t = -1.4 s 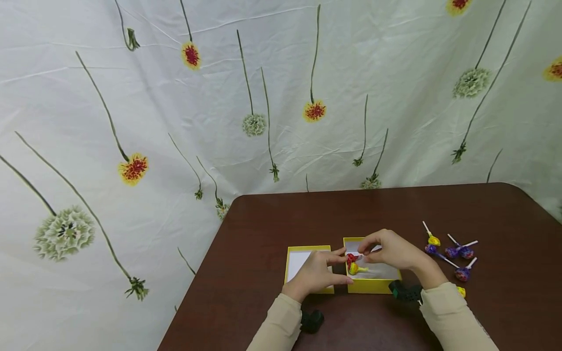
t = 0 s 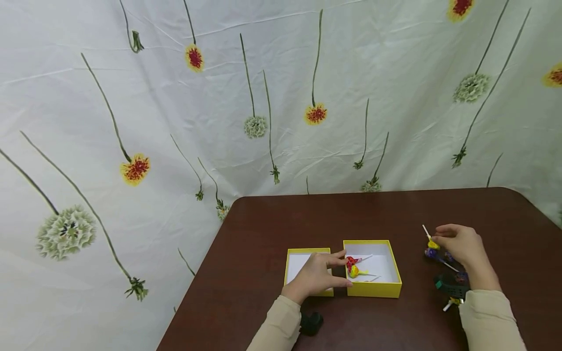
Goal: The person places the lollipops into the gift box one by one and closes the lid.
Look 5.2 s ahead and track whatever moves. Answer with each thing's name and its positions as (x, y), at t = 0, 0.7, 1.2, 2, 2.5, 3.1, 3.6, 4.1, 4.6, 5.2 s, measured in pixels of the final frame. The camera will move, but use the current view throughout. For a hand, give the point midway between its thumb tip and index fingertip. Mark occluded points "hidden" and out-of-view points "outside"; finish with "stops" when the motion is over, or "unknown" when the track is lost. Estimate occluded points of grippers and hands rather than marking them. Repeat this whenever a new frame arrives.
yellow lollipop: (433, 244) (432, 243) (432, 242) (432, 242) (431, 238) (430, 232) (430, 227) (428, 225) (422, 223) (412, 219)
right hand: (422, 234) (422, 237) (422, 239) (422, 241) (421, 238) (419, 231) (417, 225) (415, 224) (410, 220) (401, 220)

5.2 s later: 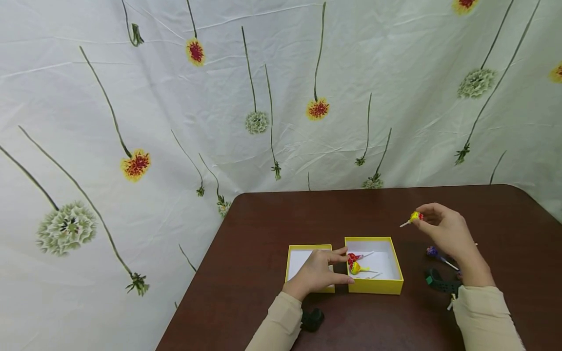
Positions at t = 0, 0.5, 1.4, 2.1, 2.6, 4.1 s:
yellow lollipop: (415, 216) (406, 217) (375, 232) (355, 258) (354, 263) (354, 270)
right hand: (403, 217) (390, 214) (361, 233) (344, 257) (344, 265) (340, 268)

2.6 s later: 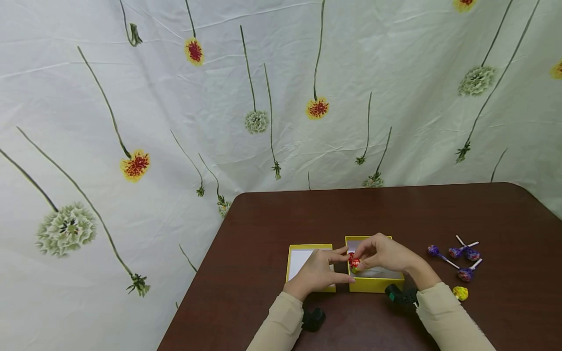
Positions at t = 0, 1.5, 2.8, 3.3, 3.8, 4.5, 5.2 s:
right hand: (344, 264) (341, 268) (369, 233) (383, 229) (405, 230) (415, 240) (413, 245)

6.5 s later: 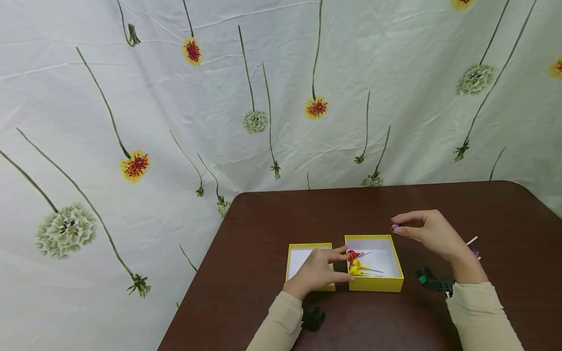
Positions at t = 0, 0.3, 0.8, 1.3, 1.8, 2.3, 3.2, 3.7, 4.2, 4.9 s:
purple lollipop: (396, 228) (382, 235) (365, 245) (358, 250) (357, 253) (356, 254) (354, 259) stops
right hand: (379, 227) (366, 232) (350, 243) (343, 249) (341, 251) (340, 253) (337, 258) (338, 255) (344, 246) (373, 228)

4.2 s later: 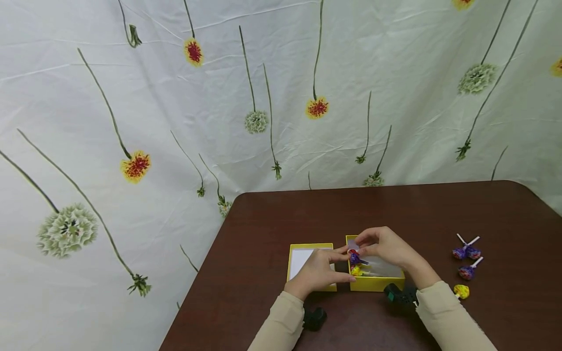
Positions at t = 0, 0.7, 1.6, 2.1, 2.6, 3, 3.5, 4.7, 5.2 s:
purple lollipop: (458, 253) (458, 253) (458, 253) (458, 253) (459, 253) (455, 254) (456, 252) (441, 234) (425, 226)
right hand: (345, 246) (374, 229) (428, 235) (447, 243) (449, 249) (440, 250) (440, 253) (424, 234) (410, 226)

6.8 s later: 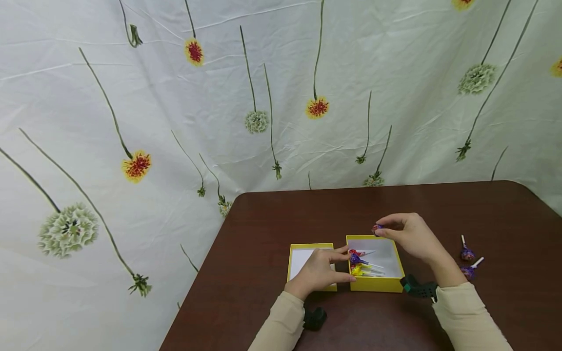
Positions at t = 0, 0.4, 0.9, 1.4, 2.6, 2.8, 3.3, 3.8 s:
purple lollipop: (378, 229) (370, 231) (363, 237) (357, 243) stops
right hand: (363, 229) (356, 229) (348, 234) (344, 238) (344, 242) (345, 242) (354, 234) (385, 224)

